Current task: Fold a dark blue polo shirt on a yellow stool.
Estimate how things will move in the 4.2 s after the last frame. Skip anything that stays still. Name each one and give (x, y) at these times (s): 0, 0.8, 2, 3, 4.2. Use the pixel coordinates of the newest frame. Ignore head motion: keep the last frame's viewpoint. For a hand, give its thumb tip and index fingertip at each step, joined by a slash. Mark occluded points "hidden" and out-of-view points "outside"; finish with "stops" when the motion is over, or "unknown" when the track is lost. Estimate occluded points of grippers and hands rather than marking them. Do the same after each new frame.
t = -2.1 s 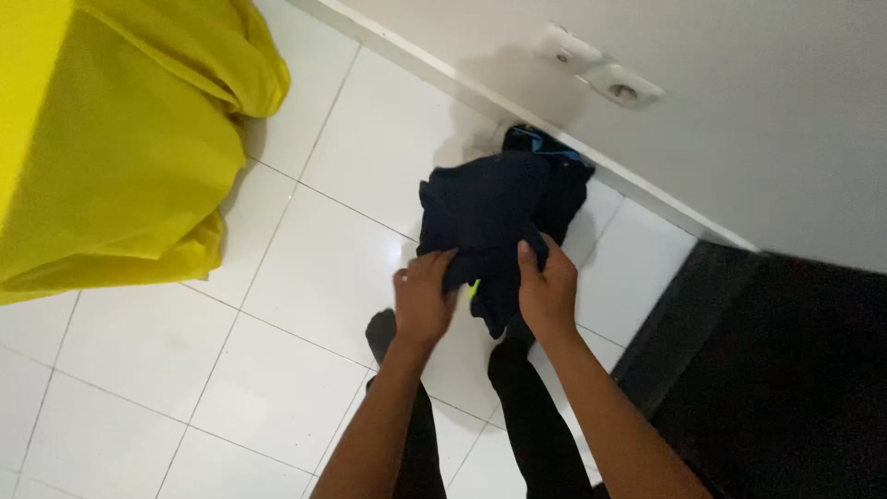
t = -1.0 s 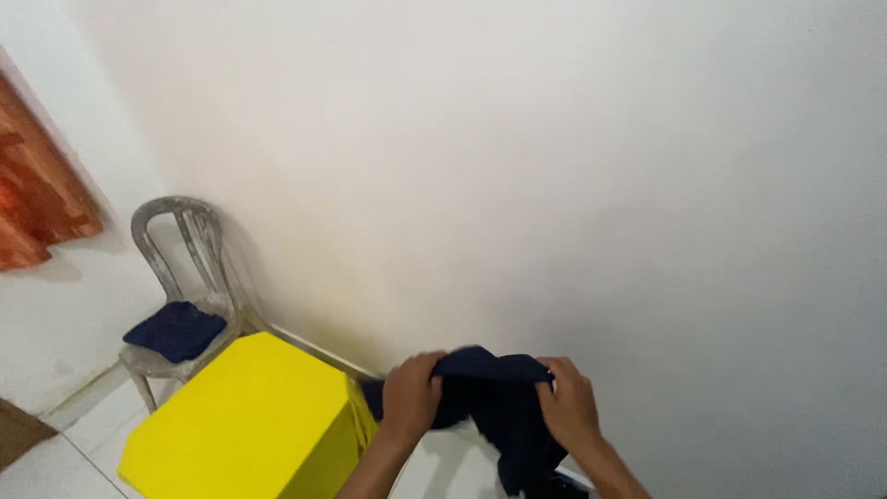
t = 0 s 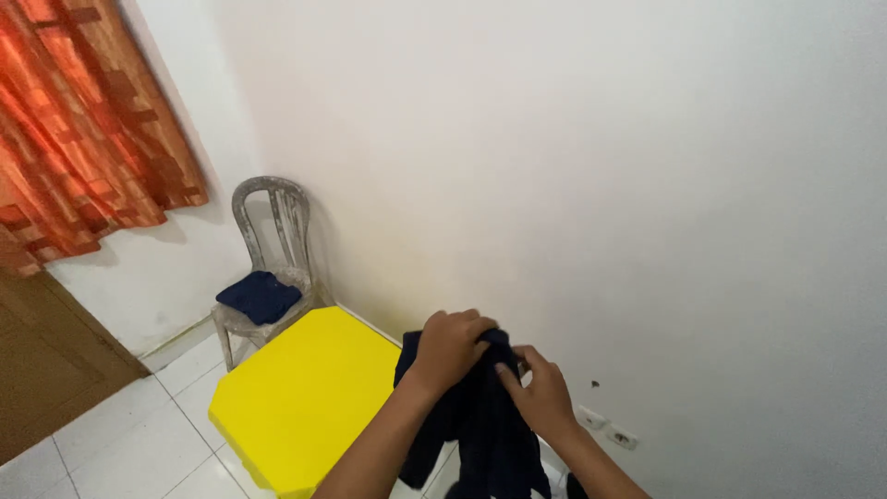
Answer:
dark blue polo shirt: (478, 413) (444, 367) (487, 424) (466, 404) (449, 405)
left hand: (487, 342)/(494, 327) (418, 271)/(426, 255) (477, 367)/(468, 366) (441, 323)/(432, 327) (466, 328)/(466, 309)
right hand: (499, 370)/(509, 354) (506, 387)/(507, 374) (508, 370)/(510, 362) (510, 409)/(507, 396) (464, 417)/(510, 361)

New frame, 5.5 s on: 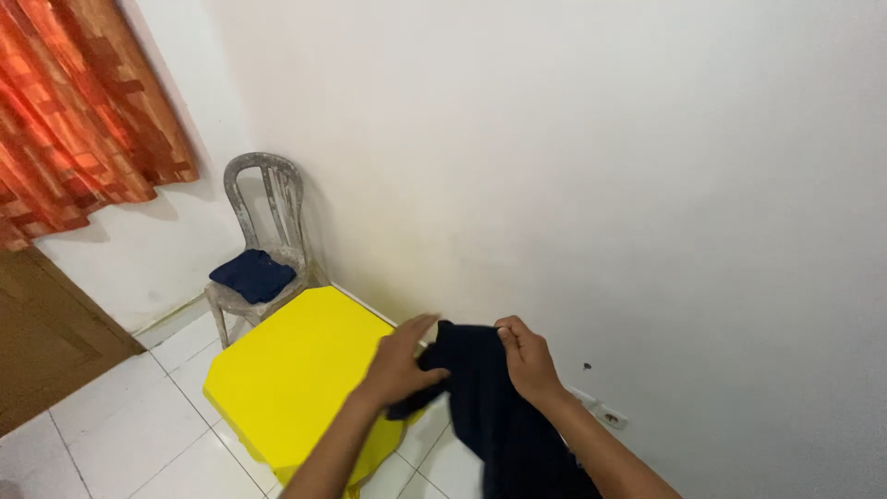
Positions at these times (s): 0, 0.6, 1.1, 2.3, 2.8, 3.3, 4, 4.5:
dark blue polo shirt: (496, 405) (477, 413) (464, 390) (457, 415) (462, 428) (488, 422) (478, 417) (464, 427)
left hand: (443, 374)/(436, 315) (463, 353)/(482, 334) (450, 372)/(466, 366) (458, 369)/(443, 377) (461, 353)/(450, 367) (439, 400)/(439, 385) (407, 363)/(407, 355) (378, 364)/(380, 356)
right hand: (501, 326)/(496, 331) (511, 393)/(508, 380) (498, 413)/(498, 388) (496, 366)/(495, 375) (491, 389)/(488, 386) (502, 359)/(497, 358) (541, 354)/(540, 351) (556, 394)/(549, 389)

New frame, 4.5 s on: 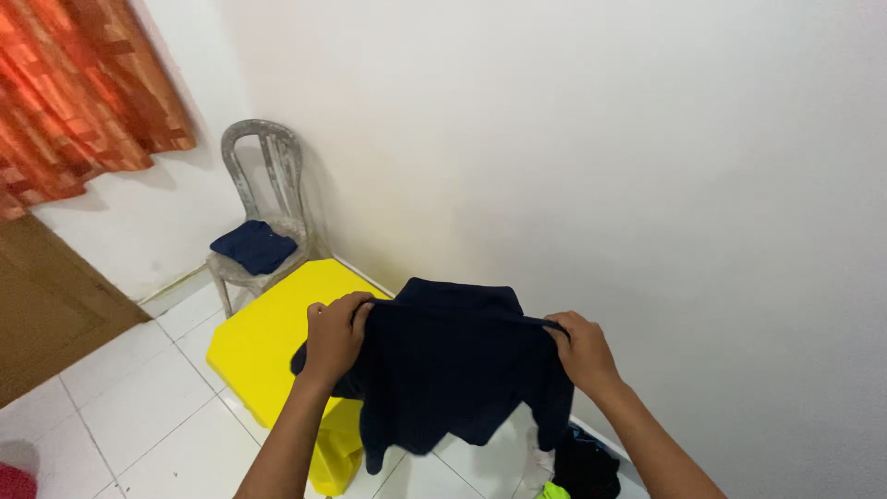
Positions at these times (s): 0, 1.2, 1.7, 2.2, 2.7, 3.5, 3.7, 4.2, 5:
dark blue polo shirt: (457, 363) (396, 378) (367, 365) (370, 348) (376, 323) (317, 341) (314, 339) (324, 350) (339, 364)
left hand: (368, 305)/(370, 298) (264, 338)/(262, 335) (260, 354)/(263, 349) (274, 359)/(276, 357) (288, 357)/(287, 357) (238, 371)/(239, 370) (235, 371)/(236, 372) (250, 365)/(250, 368) (327, 367)/(310, 363)
right hand: (548, 328)/(541, 325) (495, 317)/(490, 311) (468, 299)/(464, 300) (462, 280)/(455, 281) (434, 245)/(427, 247) (369, 262)/(363, 262) (359, 262)/(352, 264) (363, 274)/(359, 274) (357, 330)/(352, 312)

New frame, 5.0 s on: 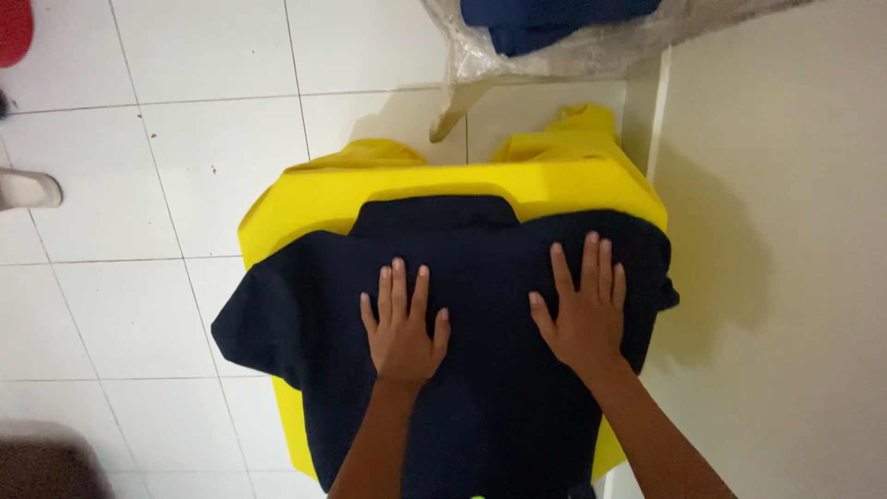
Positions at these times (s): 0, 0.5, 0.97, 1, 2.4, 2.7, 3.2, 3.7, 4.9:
dark blue polo shirt: (464, 353) (466, 357) (469, 354) (468, 355) (501, 355) (504, 351) (513, 351) stops
left hand: (443, 311)/(423, 269) (449, 309)/(428, 264) (450, 305)/(429, 262) (450, 305)/(429, 263) (605, 331)/(598, 289) (618, 334)/(613, 295) (624, 335)/(617, 297) (624, 336)/(616, 298) (604, 435)/(597, 403)
right hand: (536, 298)/(558, 249) (542, 291)/(566, 244) (542, 286)/(564, 240) (542, 285)/(564, 239) (653, 327)/(656, 304) (705, 309)/(744, 283) (822, 289)/(842, 283) (683, 362)/(703, 331) (648, 457)/(672, 442)

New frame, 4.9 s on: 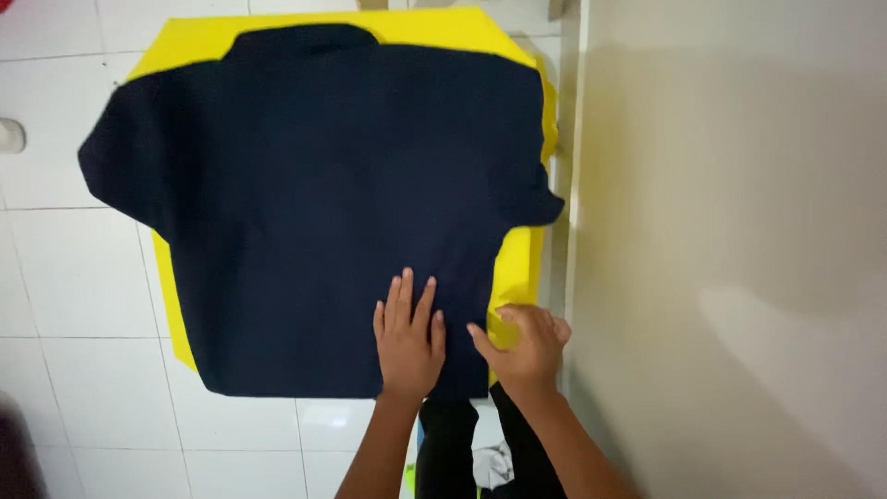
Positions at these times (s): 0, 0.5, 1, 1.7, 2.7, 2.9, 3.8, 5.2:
dark blue polo shirt: (333, 219) (329, 217) (334, 225) (332, 253) (326, 260) (331, 265) (330, 240) (326, 244)
left hand: (438, 314)/(431, 280) (431, 307)/(423, 271) (426, 315)/(411, 275) (425, 365)/(423, 331) (423, 364)/(424, 331) (424, 363)/(426, 332) (433, 375)/(426, 338) (266, 381)/(238, 360)
right hand: (473, 328)/(496, 311) (457, 331)/(471, 326) (492, 351)/(499, 347) (469, 386)/(484, 377) (465, 398)/(472, 390) (488, 403)/(491, 398) (521, 380)/(523, 369) (357, 399)/(355, 368)

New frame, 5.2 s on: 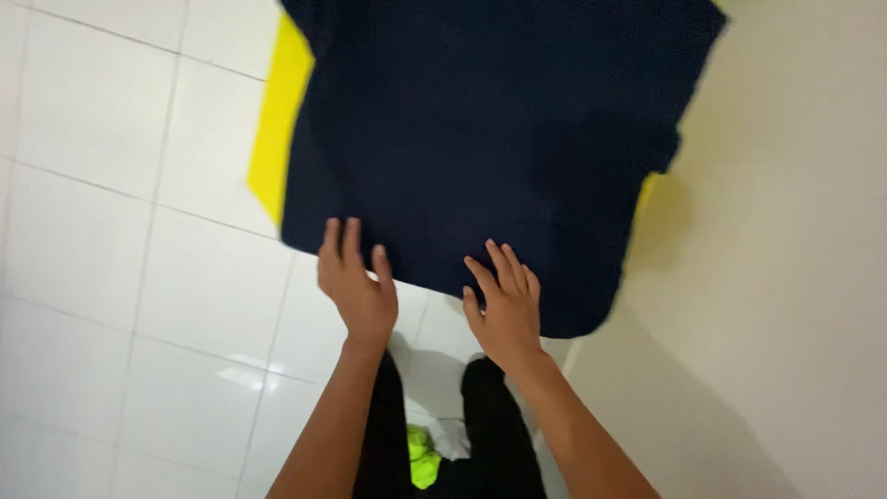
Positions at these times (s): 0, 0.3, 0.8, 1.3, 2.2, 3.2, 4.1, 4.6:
dark blue polo shirt: (485, 118) (457, 63) (423, 45) (421, 10) (412, 16) (411, 37) (397, 17) (401, 33)
left hand: (383, 248)/(361, 219) (288, 188)/(270, 168) (258, 171)/(250, 156) (249, 103)/(244, 81) outside outside outside outside
right hand: (467, 290)/(470, 260) (352, 225)/(352, 195) (293, 142)/(273, 129) (324, 78)/(323, 23) (296, 32)/(313, 16) outside outside (274, 37)/outside

